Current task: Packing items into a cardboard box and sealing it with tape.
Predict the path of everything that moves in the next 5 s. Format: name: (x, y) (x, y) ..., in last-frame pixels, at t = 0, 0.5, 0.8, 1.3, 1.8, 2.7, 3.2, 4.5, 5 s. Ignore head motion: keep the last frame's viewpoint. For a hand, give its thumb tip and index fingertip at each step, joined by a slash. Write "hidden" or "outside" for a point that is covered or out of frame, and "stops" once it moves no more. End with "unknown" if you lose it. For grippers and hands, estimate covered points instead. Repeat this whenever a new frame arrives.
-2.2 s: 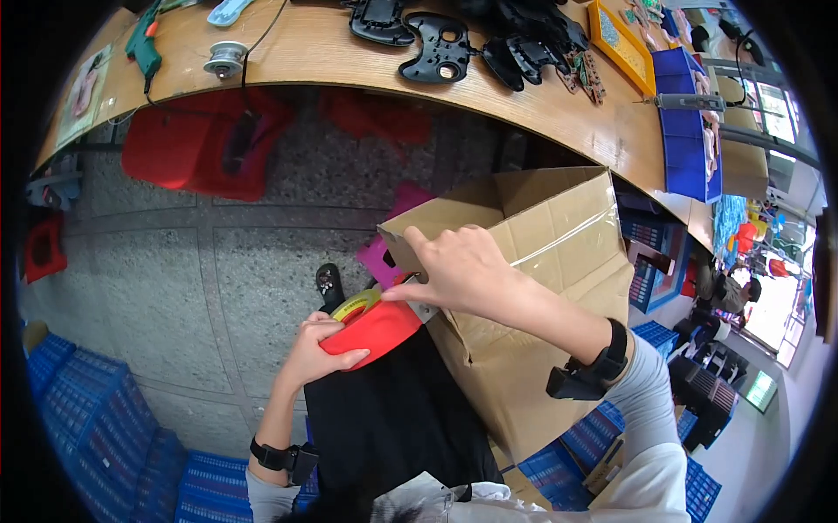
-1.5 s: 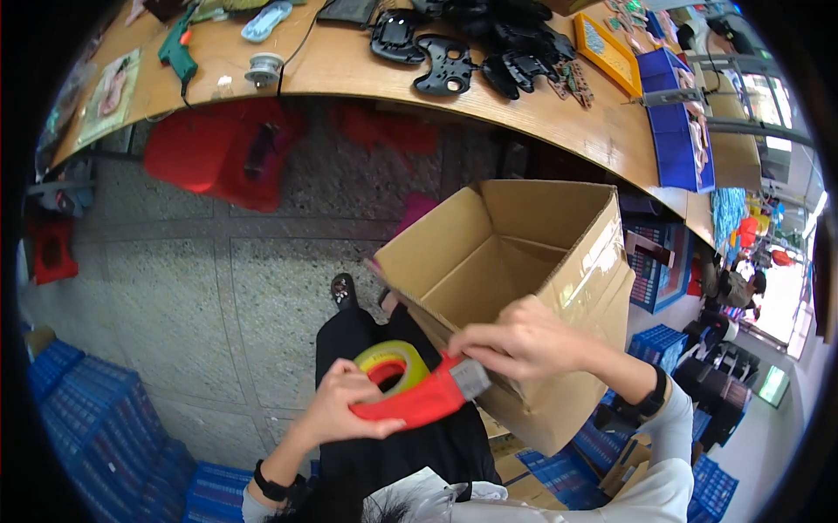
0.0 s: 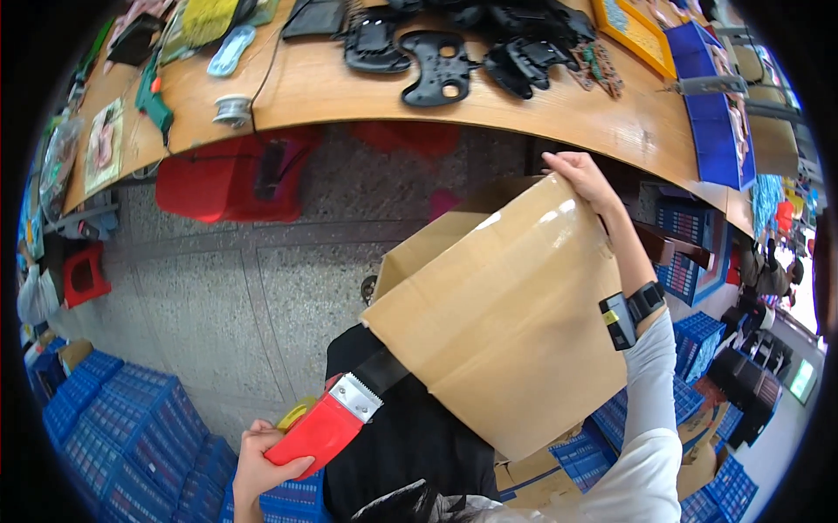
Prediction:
open cardboard box: (504, 311) (499, 308) (474, 339) (474, 339) (474, 339) (546, 324) (530, 336) (483, 406) (519, 341)
red tape dispenser: (325, 426) (345, 361) (388, 343) (378, 380) (502, 484) (465, 414) (343, 412) outside (585, 285)
left hand: (309, 458)/(298, 447) (329, 390)/(321, 379) (374, 371)/(368, 357) (376, 413)/(361, 398) outside/(469, 498) (448, 471)/(426, 441) (320, 444)/(310, 429) outside (590, 300)/(555, 305)
right hand: (544, 157)/(554, 178) (554, 149)/(568, 170) (473, 203)/(459, 197) (406, 350)/(410, 327) (578, 418)/(542, 394) (580, 175)/(603, 205) (577, 169)/(595, 200) (572, 514)/(565, 492) (565, 193)/(584, 212)

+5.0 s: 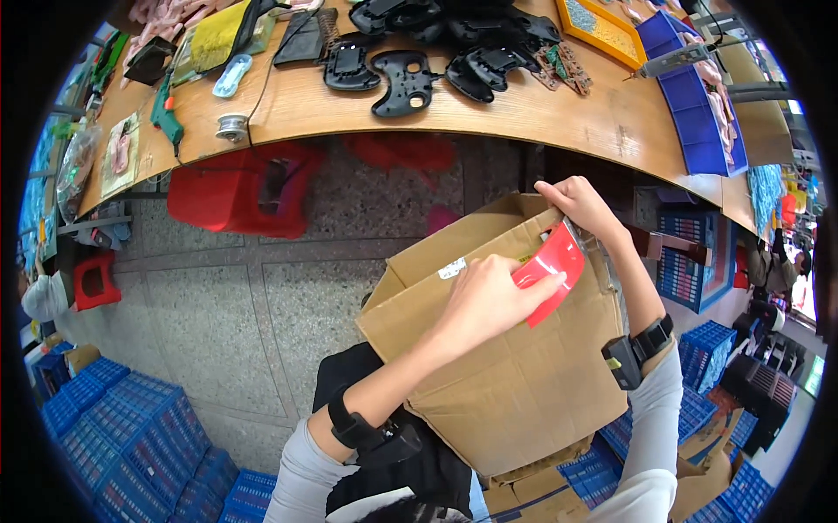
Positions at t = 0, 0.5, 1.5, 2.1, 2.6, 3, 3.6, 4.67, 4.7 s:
open cardboard box: (498, 340) (520, 322) (504, 323) (496, 334) (474, 333) (486, 333) (496, 329) (536, 323) (536, 322)
red tape dispenser: (550, 271) (394, 362) (373, 369) (382, 356) (348, 364) (406, 331) (311, 369) (299, 463) (299, 465)
left hand: (554, 284)/(522, 295) (371, 400)/(356, 386) (357, 396)/(349, 386) (366, 386)/(358, 372) (343, 388)/(335, 377) (410, 333)/(394, 331) (330, 366)/(319, 374) (292, 474)/(306, 471) (293, 477)/(306, 474)
right hand: (534, 189)/(559, 207) (547, 171)/(571, 197) (551, 189)/(553, 172) (406, 297)/(435, 272) (411, 296)/(437, 272) (420, 275)/(441, 266) (434, 288)/(410, 259) (420, 221)/(442, 204) (429, 224)/(460, 211)

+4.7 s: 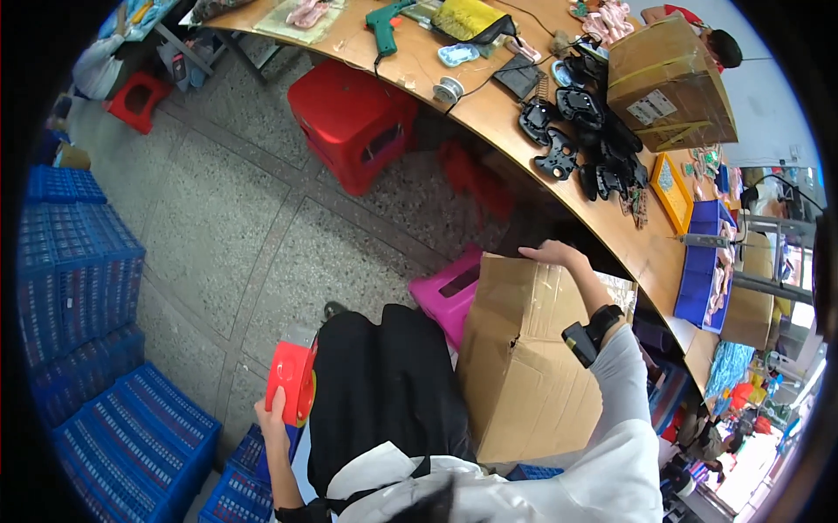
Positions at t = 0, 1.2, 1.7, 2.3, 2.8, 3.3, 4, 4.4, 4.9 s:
open cardboard box: (537, 356) (212, 182) (220, 131) (227, 119) hidden hidden (224, 116) stops
red tape dispenser: (291, 379) (131, 351) (78, 266) (54, 192) hidden hidden hidden hidden hidden
left hand: (278, 387)/(290, 392) (121, 349)/(131, 349) (92, 238)/(99, 238) (51, 199)/(56, 201) unknown
right hand: (513, 250)/(529, 255) (182, 210)/(174, 203) (204, 138)/(206, 137) (164, 173)/(170, 168) (156, 119)/(165, 116) (180, 58)/(189, 56) (182, 71)/(192, 71) (161, 111)/(158, 116) (136, 177)/(140, 179)

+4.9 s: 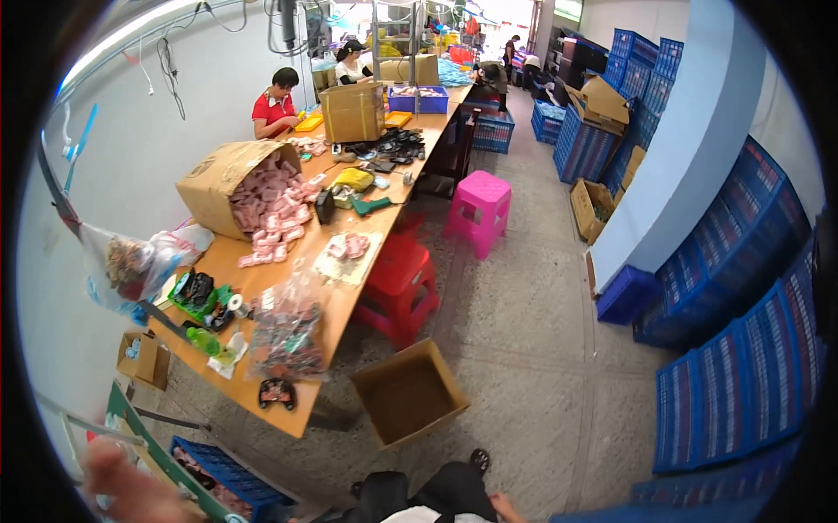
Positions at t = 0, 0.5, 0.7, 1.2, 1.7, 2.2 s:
red plastic stool: (397, 288) (397, 288) (397, 288) (397, 288) (419, 295) (463, 296)
right hand: (495, 499)/(494, 498) (553, 421)/(549, 423) (534, 403)/(531, 404) (587, 357)/(585, 362) (557, 268)/(557, 272) (554, 260)/(549, 261)

